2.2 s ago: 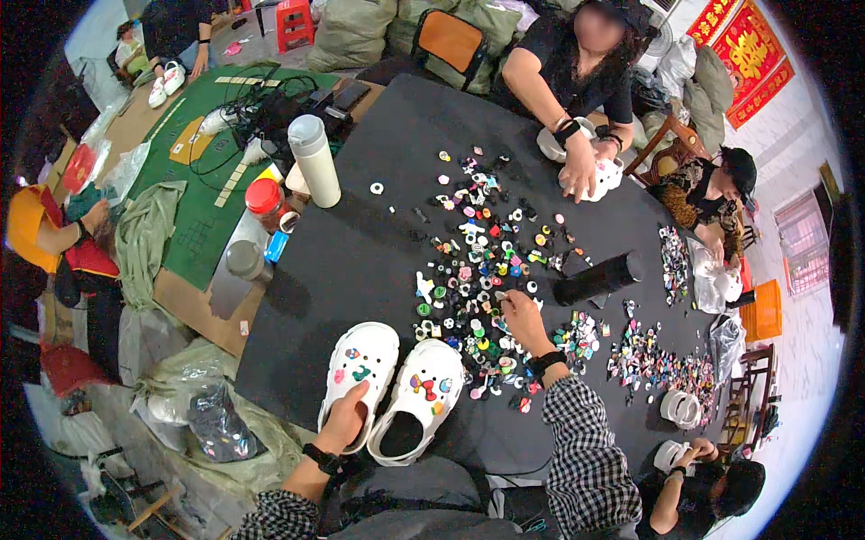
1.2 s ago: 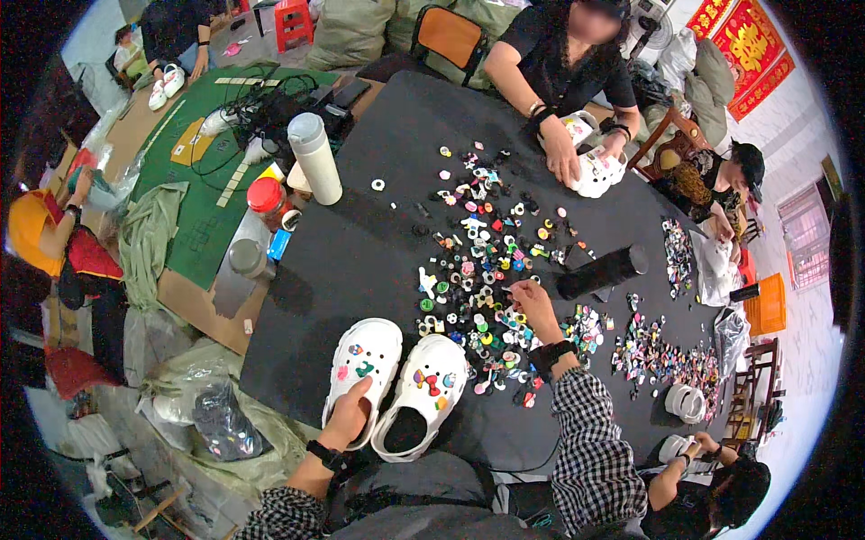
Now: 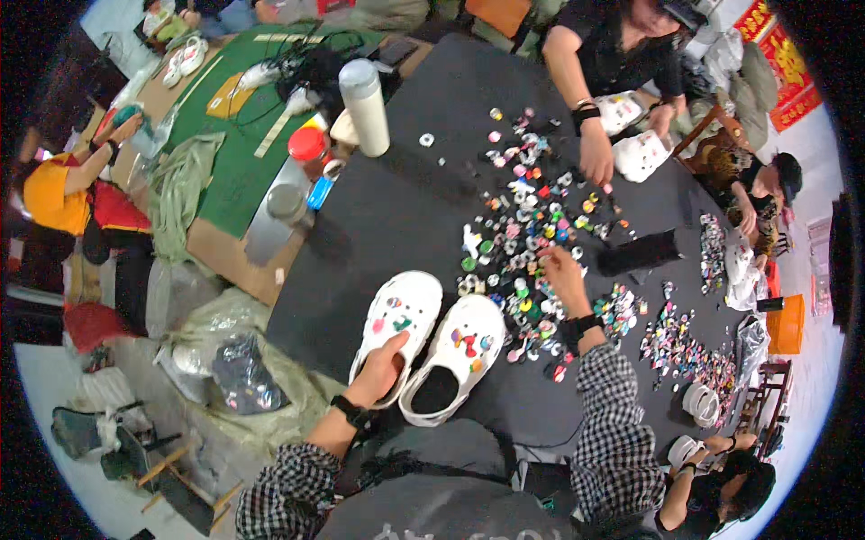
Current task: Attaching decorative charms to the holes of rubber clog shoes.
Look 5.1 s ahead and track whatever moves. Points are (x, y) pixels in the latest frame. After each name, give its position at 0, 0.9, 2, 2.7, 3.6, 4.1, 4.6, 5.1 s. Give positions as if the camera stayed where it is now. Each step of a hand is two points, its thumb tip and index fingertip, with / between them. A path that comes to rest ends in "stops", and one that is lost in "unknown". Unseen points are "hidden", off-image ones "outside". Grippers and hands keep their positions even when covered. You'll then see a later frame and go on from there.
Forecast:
right hand: (544, 259)/(540, 254) (552, 268)/(549, 266) (515, 236)/(515, 232) (528, 241)/(529, 235) (531, 262)/(533, 258) (541, 260)/(540, 256) (509, 270)/(505, 265) (515, 268)/(517, 261)

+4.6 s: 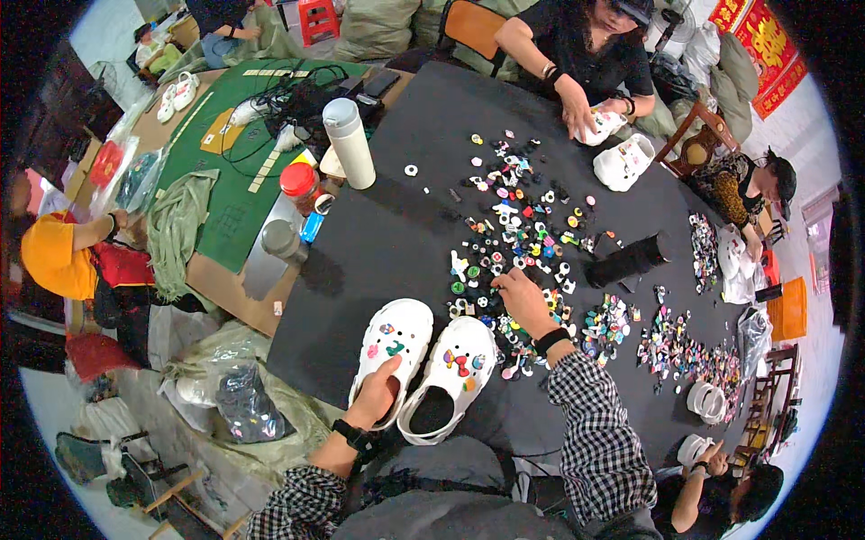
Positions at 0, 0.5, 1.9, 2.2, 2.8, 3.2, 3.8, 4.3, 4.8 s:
small green shoe charm: hidden hidden (481, 302) (423, 329) (414, 331) (417, 333) (416, 332) (415, 337) (408, 335)
left hand: (395, 358)/(404, 346) (395, 358)/(407, 349) (402, 357)/(414, 353) (404, 354)/(419, 351) (403, 356)/(417, 361) (408, 353)/(420, 357) (414, 358)/(425, 353) (413, 357)/(420, 368) (408, 378)/(412, 360)
right hand: (502, 291)/(497, 286) (508, 288)/(509, 281) (483, 304)/(484, 297) (429, 332)/(433, 319) (420, 332)/(425, 323) (423, 334)/(427, 324) (425, 336)/(425, 294) (421, 340)/(418, 299) (416, 339)/(419, 298)

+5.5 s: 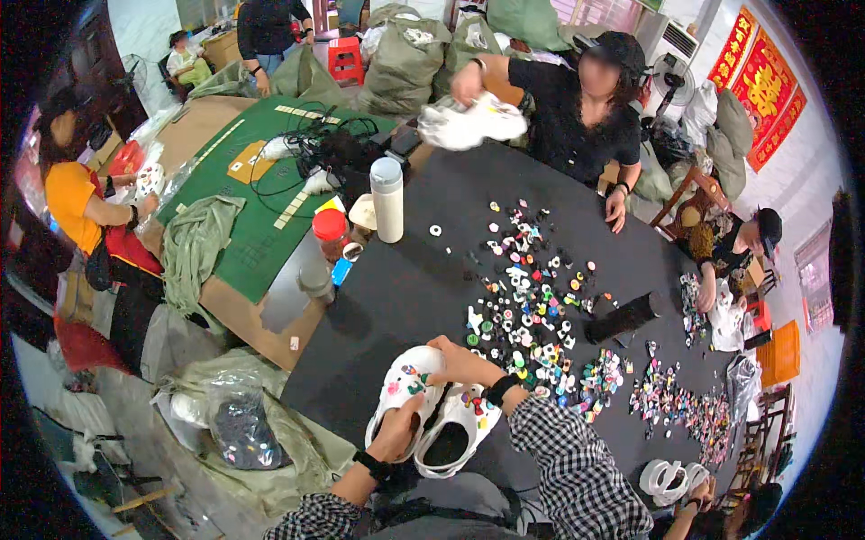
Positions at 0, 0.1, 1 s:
right hand: (428, 381)/(431, 345) (429, 379)/(432, 344) (469, 439)/(481, 432)

